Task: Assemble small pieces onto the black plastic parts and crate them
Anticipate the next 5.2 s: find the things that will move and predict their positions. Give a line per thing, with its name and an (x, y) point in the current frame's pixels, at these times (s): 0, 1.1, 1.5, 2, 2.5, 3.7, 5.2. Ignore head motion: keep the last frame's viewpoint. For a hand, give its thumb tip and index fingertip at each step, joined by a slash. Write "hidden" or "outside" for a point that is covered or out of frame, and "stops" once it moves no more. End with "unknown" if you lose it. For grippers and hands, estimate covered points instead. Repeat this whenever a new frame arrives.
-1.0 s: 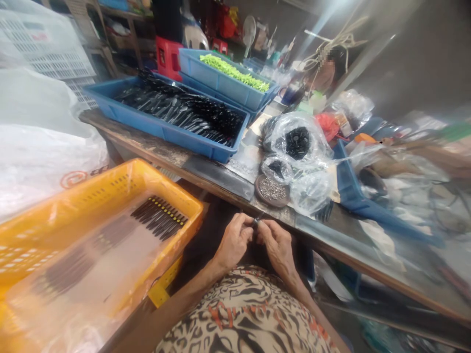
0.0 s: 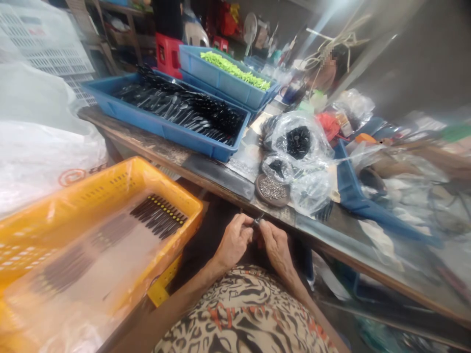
right hand: (263, 221)/(260, 240) (255, 224)/(255, 240) (256, 223)/(255, 240) (253, 224)/(253, 240) (251, 224)/(252, 240) (253, 225)/(254, 242) (255, 223)/(256, 244)

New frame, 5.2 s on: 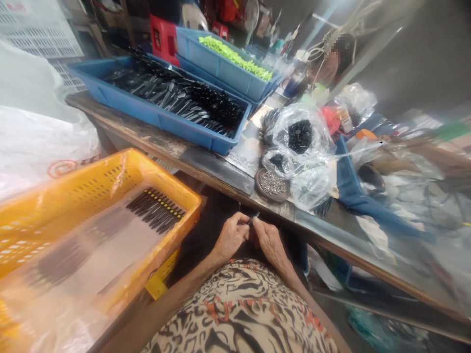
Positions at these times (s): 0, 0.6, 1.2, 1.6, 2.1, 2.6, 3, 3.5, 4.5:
right hand: (254, 218)/(254, 238) (260, 215)/(256, 236) (256, 221)/(254, 228) (257, 219)/(255, 231) (254, 224)/(255, 229) (256, 224)/(258, 228) (257, 220)/(257, 233) stops

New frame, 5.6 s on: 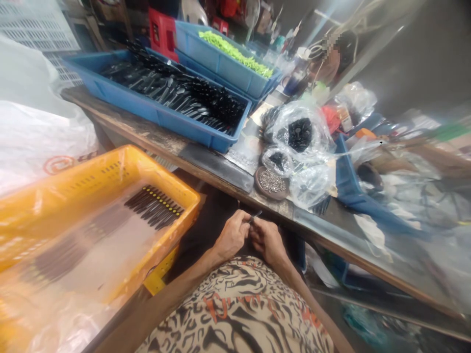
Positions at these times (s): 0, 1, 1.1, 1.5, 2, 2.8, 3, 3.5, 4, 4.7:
black plastic part with green dot: (252, 220) (258, 216) (260, 214) (265, 212) (259, 214) (257, 215) (257, 217) (260, 222) (258, 223) (252, 219)
left hand: (248, 225)/(253, 224) (257, 218)/(257, 216) (259, 216)/(259, 213) (265, 215)/(264, 210) (260, 225)/(259, 224) (256, 226)/(255, 225) (258, 227)/(254, 226) (262, 232)/(266, 221) (262, 233)/(262, 223) (257, 226)/(259, 221)
right hand: (254, 217)/(254, 232) (257, 235)/(258, 232) (255, 238)/(258, 229) (252, 234)/(257, 238) (254, 236)/(261, 242) (259, 237)/(266, 245) (261, 238)/(267, 245) (266, 246)/(261, 247) (261, 247)/(260, 246) (249, 241)/(251, 245)

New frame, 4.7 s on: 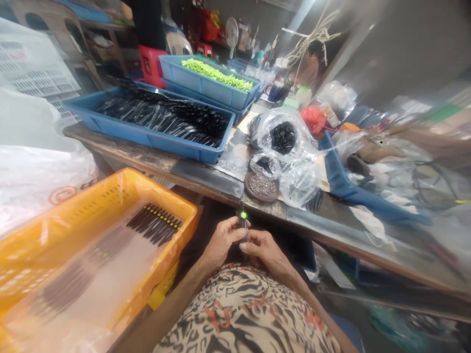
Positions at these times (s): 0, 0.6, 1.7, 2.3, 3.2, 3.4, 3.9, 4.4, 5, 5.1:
left hand: (249, 230)/(251, 225) (249, 228)/(252, 227) (252, 232)/(255, 231) (253, 233)/(255, 232) (248, 227)/(251, 231) (248, 227)/(252, 232) (247, 226)/(248, 233) (241, 228)/(245, 233) (241, 232)/(245, 237) (241, 231)/(244, 236)
right hand: (241, 245)/(246, 250) (241, 247)/(244, 254) (241, 250)/(247, 255) (294, 203)/(294, 211) (295, 200)/(294, 202) (295, 199)/(294, 202) (283, 208)/(282, 209) (245, 220)/(247, 220) (248, 223)/(245, 224) (248, 222)/(245, 224)

